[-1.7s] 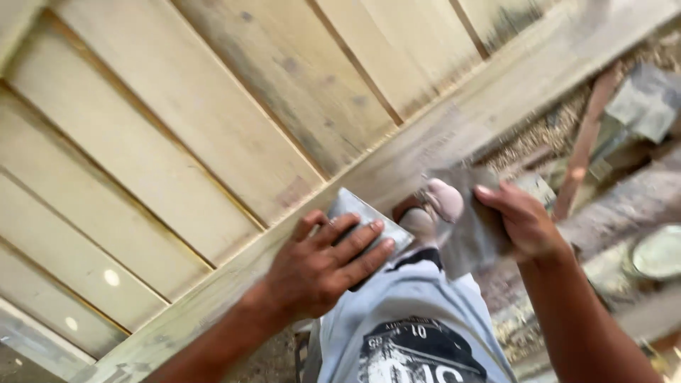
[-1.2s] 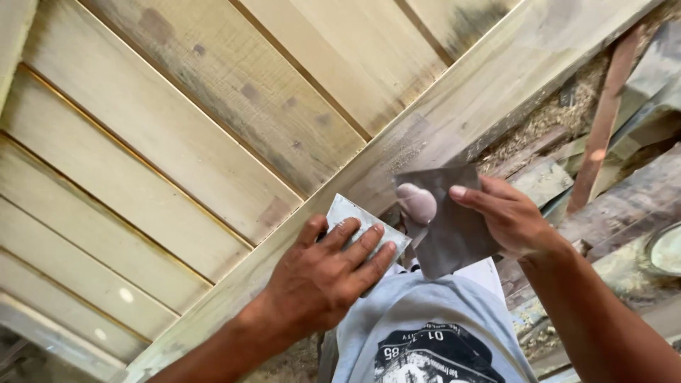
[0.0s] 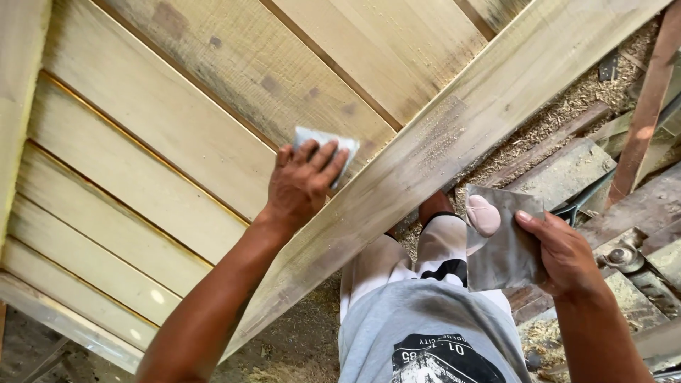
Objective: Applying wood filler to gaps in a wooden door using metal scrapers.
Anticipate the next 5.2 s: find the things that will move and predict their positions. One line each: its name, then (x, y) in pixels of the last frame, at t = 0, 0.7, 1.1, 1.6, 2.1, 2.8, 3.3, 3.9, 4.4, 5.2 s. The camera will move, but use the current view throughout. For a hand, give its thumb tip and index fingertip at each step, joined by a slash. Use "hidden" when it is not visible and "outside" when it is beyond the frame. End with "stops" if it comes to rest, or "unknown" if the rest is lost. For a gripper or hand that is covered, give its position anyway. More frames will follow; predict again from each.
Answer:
small metal scraper: (325, 152) (322, 151) (321, 134) (330, 157) (376, 228) (333, 157) (334, 156) (329, 162) (369, 219) (316, 170)
wide metal scraper with pink filler: (504, 238) (511, 237) (511, 237) (495, 232) (461, 230) (478, 246) (465, 253) (459, 252) (444, 251) (456, 252)
left hand: (327, 171)/(345, 150) (324, 165)/(337, 140) (328, 150)/(340, 124) (334, 182)/(346, 155) (388, 273)/(405, 241) (336, 182)/(351, 164) (335, 186)/(349, 169) (331, 187)/(343, 171) (365, 263)/(390, 239) (316, 192)/(331, 171)
right hand: (523, 214)/(506, 214) (533, 212)/(513, 214) (531, 211)/(511, 210) (511, 200)/(504, 211) (475, 196)/(455, 198) (494, 219)/(480, 223) (480, 229)/(471, 236) (472, 226)/(457, 229) (456, 222)/(433, 228) (466, 223)/(452, 223)

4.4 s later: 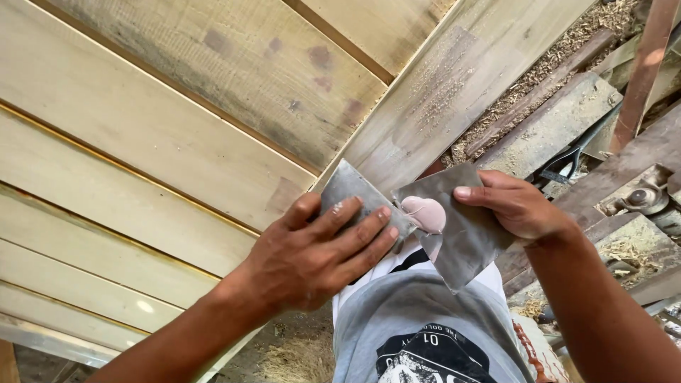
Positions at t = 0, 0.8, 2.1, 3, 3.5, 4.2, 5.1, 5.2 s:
small metal scraper: (362, 202) (291, 147) (350, 209) (332, 215) (213, 114) (263, 152) (460, 152) (454, 152)
wide metal scraper with pink filler: (454, 224) (465, 220) (441, 228) (437, 201) (478, 183) (475, 189) (571, 139) (583, 129)
left hand: (363, 257)/(390, 224) (294, 174)/(308, 146) (370, 254)/(379, 224) (354, 266)/(369, 231) (207, 133)/(203, 102) (270, 166)/(269, 138) (465, 195)/(478, 157) (428, 187)/(431, 146)
right hand: (466, 189)/(439, 199) (475, 186)/(457, 188) (444, 193)/(424, 197) (444, 167)/(422, 166) (486, 147)/(473, 155) (480, 149)/(467, 163) (602, 74)/(544, 86) (624, 57)/(572, 81)

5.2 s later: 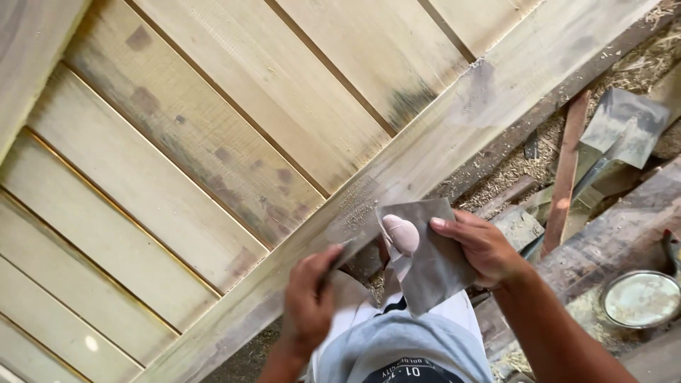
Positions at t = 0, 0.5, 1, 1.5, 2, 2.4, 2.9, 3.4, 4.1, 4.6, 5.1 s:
small metal scraper: (349, 253) (322, 245) (343, 287) (243, 373) outside outside (155, 270) (176, 250) (204, 255) (219, 239) (224, 253)
wide metal scraper with pink filler: (426, 253) (425, 267) (384, 213) (375, 254) (308, 356) (275, 343) (332, 316) (359, 312) (361, 317) (369, 310) (371, 313)
left hand: (331, 273)/(333, 247) (304, 249)/(309, 225) (326, 296)/(328, 263) outside outside outside (145, 283)/(157, 261) (181, 264)/(184, 245) (191, 266)/(201, 247) (216, 248)/(217, 231) (234, 261)/(234, 240)
right hand: (442, 217)/(423, 223) (431, 232)/(410, 231) (385, 196)/(394, 203) (402, 258)/(387, 269) (311, 326)/(297, 322) (275, 316)/(273, 309) (331, 293)/(330, 289) (359, 290)/(356, 287) (361, 296)/(360, 293) (369, 287)/(365, 285) (372, 290)/(368, 287)

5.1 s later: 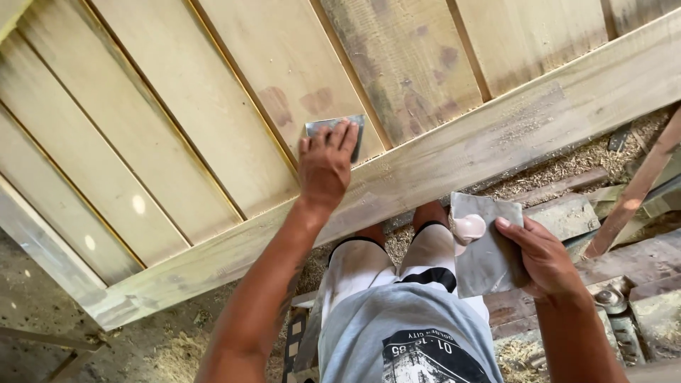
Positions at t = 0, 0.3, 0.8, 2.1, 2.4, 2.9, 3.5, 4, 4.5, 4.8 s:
small metal scraper: (336, 135) (334, 146) (305, 168) (281, 252) (293, 247) (241, 25) (252, 32) (337, 161) (296, 212) (332, 198)
wide metal scraper with pink filler: (488, 244) (488, 246) (478, 250) (390, 229) (401, 225) (503, 228) (519, 224) (428, 202) (421, 194) (428, 194)
left hand: (344, 148)/(352, 122) (334, 158)/(345, 137) (309, 177)/(316, 159) (291, 293)/(306, 266) (298, 287)/(320, 263) (227, 41)/(242, 24) (235, 46)/(248, 24) (335, 201)/(343, 163) (310, 242)/(319, 216) (336, 240)/(357, 212)
right hand: (504, 219)/(488, 217) (505, 220)/(487, 218) (492, 225)/(475, 225) (403, 196)/(389, 196) (407, 195)/(394, 194) (518, 207)/(503, 206) (536, 198)/(521, 200) (440, 171)/(425, 170) (439, 157)/(422, 158) (445, 156)/(424, 161)

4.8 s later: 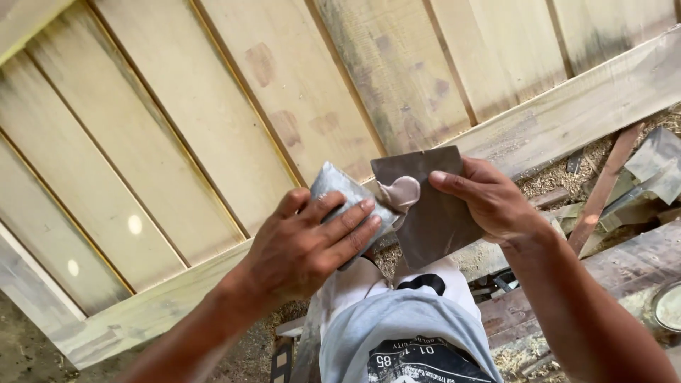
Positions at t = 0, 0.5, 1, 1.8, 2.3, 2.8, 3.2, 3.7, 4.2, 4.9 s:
small metal scraper: (349, 207) (309, 4) (321, 20) (334, 26) (372, 94) (361, 241) (288, 302) (249, 311) (240, 314) (249, 294)
wide metal scraper with pink filler: (427, 205) (525, 208) (540, 211) (553, 206) (522, 195) (459, 201) (416, 230) (347, 259) (363, 261) (402, 241)
left hand: (355, 245)/(372, 219) (296, 21)/(317, 1) (311, 29)/(317, 12) (326, 42)/(328, 16) (367, 116)/(372, 80) (341, 265)/(343, 236) (286, 323)/(287, 296) (250, 335)/(267, 315) (244, 334)/(259, 322) (251, 305)/(248, 282)
right hand: (441, 171)/(421, 177) (542, 186)/(524, 191) (556, 189)/(537, 194) (569, 181)/(548, 188) (542, 167)/(522, 172) (465, 166)/(448, 171) (417, 199)/(407, 204) (343, 220)/(336, 226) (360, 226)/(360, 236) (393, 214)/(389, 218)

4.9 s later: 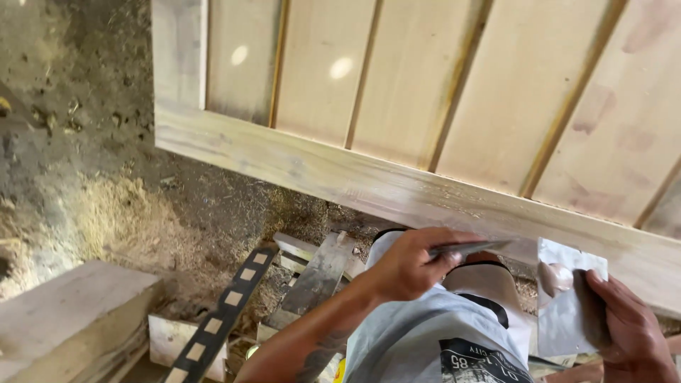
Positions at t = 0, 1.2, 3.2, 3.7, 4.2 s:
small metal scraper: (468, 248) (465, 242) hidden hidden outside
wide metal scraper with pink filler: (572, 298) (573, 341) outside outside outside
right hand: (595, 273)/(570, 267) (616, 330)/(592, 326) outside outside outside

